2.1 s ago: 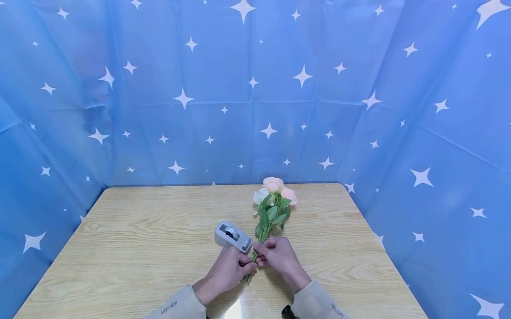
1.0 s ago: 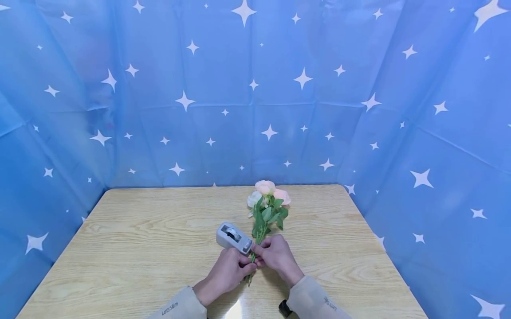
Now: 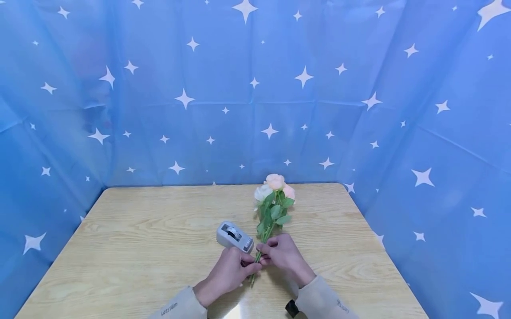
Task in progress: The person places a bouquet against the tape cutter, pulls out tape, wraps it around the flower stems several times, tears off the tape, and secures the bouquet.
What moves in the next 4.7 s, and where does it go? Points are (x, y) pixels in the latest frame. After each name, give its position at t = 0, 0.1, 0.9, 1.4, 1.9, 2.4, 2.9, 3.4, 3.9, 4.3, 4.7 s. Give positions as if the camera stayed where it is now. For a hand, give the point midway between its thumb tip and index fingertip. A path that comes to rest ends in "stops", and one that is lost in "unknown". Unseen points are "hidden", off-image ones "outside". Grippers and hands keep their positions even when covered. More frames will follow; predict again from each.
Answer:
bouquet of pink and white roses: (271, 210) (273, 208) (275, 193) (275, 193) (275, 189) (283, 187) (280, 184) (273, 183) stops
left hand: (268, 269) (269, 267) (270, 261) (267, 258) (267, 256) (269, 254) (268, 254) (268, 258) (268, 256) stops
right hand: (264, 251) (265, 249) (266, 239) (262, 236) (264, 235) (265, 235) (265, 234) (262, 236) stops

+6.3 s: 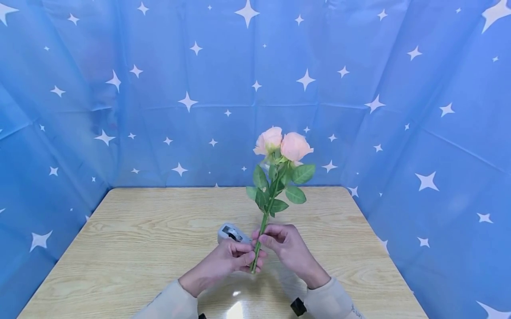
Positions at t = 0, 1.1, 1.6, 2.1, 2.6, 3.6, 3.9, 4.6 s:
bouquet of pink and white roses: (275, 184) (272, 181) (271, 180) (272, 182) (271, 184) (289, 193) (301, 198) (317, 207)
left hand: (267, 258) (264, 251) (264, 250) (267, 252) (269, 254) (240, 241) (228, 238) (206, 229)
right hand: (261, 238) (260, 235) (260, 235) (261, 235) (262, 239) (293, 239) (307, 239) (331, 242)

